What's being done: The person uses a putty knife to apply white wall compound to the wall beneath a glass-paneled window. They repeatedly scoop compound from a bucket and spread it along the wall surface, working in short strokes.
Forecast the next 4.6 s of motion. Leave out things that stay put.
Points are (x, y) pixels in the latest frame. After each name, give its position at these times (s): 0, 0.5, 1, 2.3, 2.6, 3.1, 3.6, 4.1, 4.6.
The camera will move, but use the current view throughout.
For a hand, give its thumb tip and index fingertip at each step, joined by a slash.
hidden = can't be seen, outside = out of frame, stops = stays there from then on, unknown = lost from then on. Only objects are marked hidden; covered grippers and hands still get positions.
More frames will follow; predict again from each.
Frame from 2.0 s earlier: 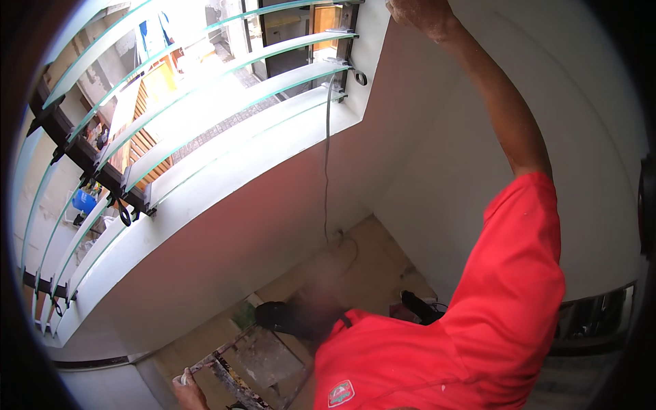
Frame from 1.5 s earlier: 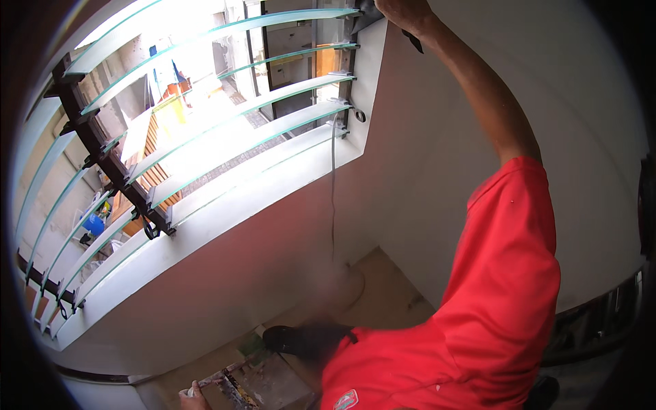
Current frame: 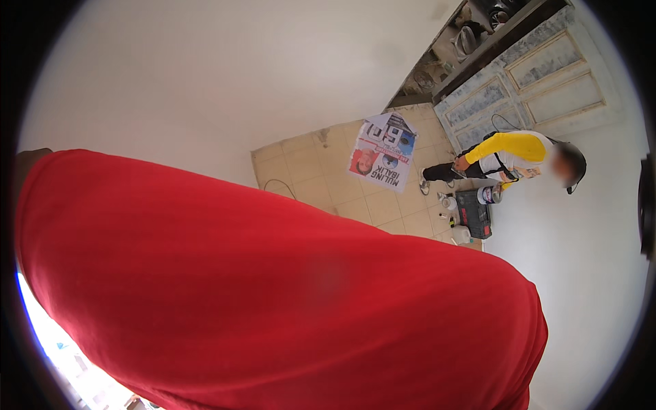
dark folded sandpaper sheet: hidden hidden hidden hidden hidden (54, 188) (104, 189) (99, 196) (138, 238)
left hand: (252, 401)/(260, 409) (281, 408)/outside (270, 407)/(292, 407) (283, 406)/(300, 407) (285, 406)/(300, 408) (288, 405)/(305, 408) (287, 406)/(302, 409) (288, 408)/outside (294, 408)/outside

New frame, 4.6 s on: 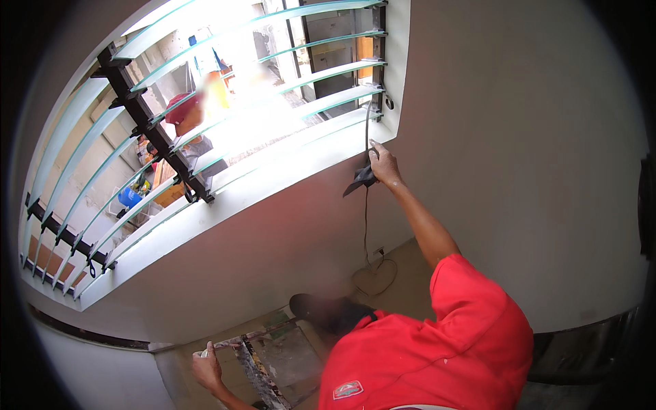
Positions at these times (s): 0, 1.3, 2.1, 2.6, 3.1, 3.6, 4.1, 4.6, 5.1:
dark folded sandpaper sheet: (363, 177) (387, 133) (401, 117) (409, 113) (410, 122) (409, 121) (404, 122) (407, 104) (396, 113)
black ring-shaped window lever: (390, 102) (390, 102) (389, 103) (388, 103) (387, 79) (387, 79) (384, 108) (389, 89) (391, 94)
right hand: (372, 151)/(372, 142) (391, 120)/(387, 121) (407, 103)/(402, 105) (412, 103)/(407, 99) (415, 109)/(405, 105) (418, 108)/(407, 105) (414, 106)/(406, 117) (408, 92)/(404, 94) (397, 101)/(391, 100)

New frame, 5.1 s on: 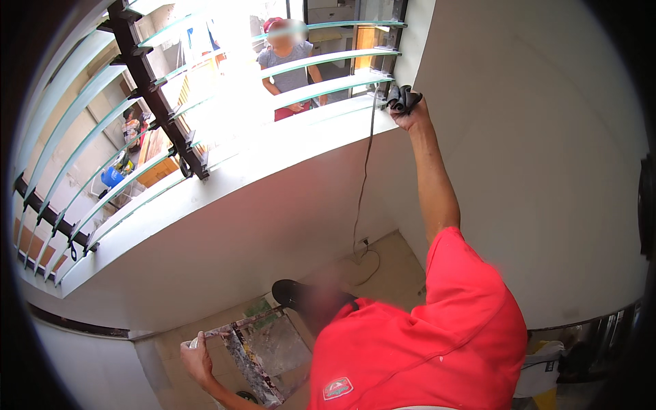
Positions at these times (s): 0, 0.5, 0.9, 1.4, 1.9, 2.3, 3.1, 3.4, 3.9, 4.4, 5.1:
dark folded sandpaper sheet: (403, 99) (438, 108) (409, 107) (421, 95) (411, 103) (424, 97) (419, 106) (419, 106) (434, 101) (427, 101) (423, 126)
right hand: (405, 88)/(400, 87) (439, 86)/(422, 72) (416, 92)/(408, 97) (429, 80)/(417, 79) (414, 92)/(403, 89) (430, 85)/(416, 77) (425, 93)/(418, 97) (418, 95)/(423, 108) (434, 86)/(419, 79) (426, 88)/(415, 79) (427, 115)/(409, 112)

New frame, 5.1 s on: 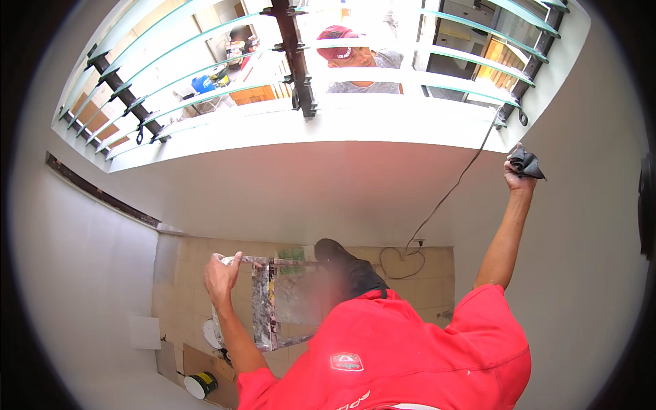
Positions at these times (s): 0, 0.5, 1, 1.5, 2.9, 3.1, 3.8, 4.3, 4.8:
dark folded sandpaper sheet: (525, 163) (434, 254) (499, 117) (499, 112) (441, 159) stops
left hand: (240, 255)/(222, 261) (234, 253)/(220, 261) (231, 250)/(217, 258) (230, 249)/(213, 258) (212, 247)/(200, 260) (212, 248)/(200, 261) (211, 250)/(199, 263) (216, 253)/(200, 261) (225, 253)/(210, 262)
right hand: (532, 154)/(518, 143) (447, 252)/(442, 249) (521, 114)/(510, 115) (520, 112)/(512, 109) (457, 141)/(455, 138) (453, 141)/(451, 137) (454, 141)/(452, 138) (456, 143)/(456, 139) (461, 145)/(460, 142)

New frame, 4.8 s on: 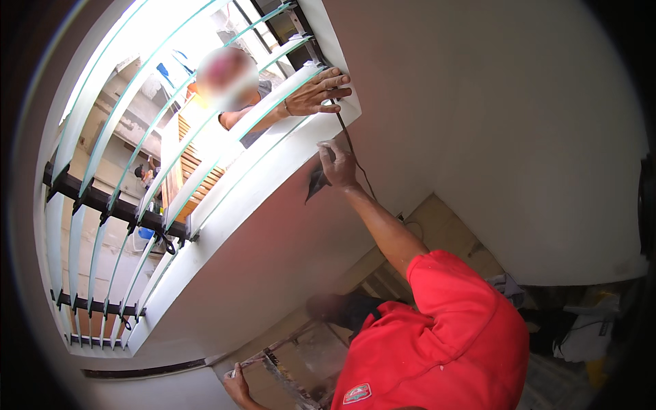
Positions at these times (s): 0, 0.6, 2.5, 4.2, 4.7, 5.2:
dark folded sandpaper sheet: (319, 176) (322, 176) (214, 246) outside outside outside
right hand: (322, 147)/(320, 144) (326, 146)/(323, 142) (217, 230)/(214, 216) outside outside unknown

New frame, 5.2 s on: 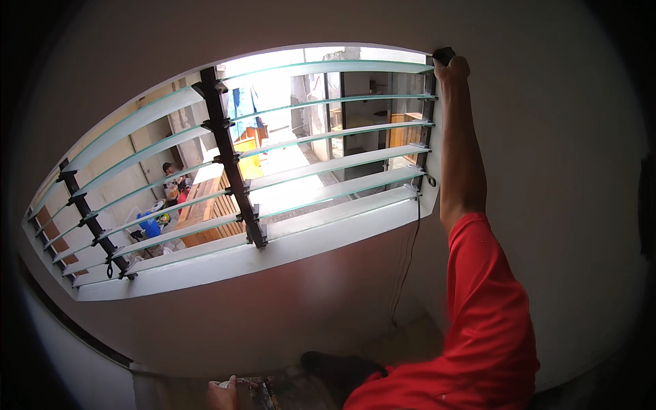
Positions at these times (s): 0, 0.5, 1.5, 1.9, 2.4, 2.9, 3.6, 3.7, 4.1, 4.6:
dark folded sandpaper sheet: (443, 55) (413, 48) (189, 74) (307, 41) (239, 79) (236, 65) (165, 91) (121, 118) (144, 109) (237, 249)
right hand: (450, 48)/(447, 49) (420, 48)/(420, 47) (196, 80)/(210, 73) (319, 32)/(311, 35) (241, 74)/(240, 70) (221, 45)/(210, 50) (142, 74)/(146, 92) (109, 89)/(110, 111) (111, 91)/(110, 95) (249, 249)/(243, 234)

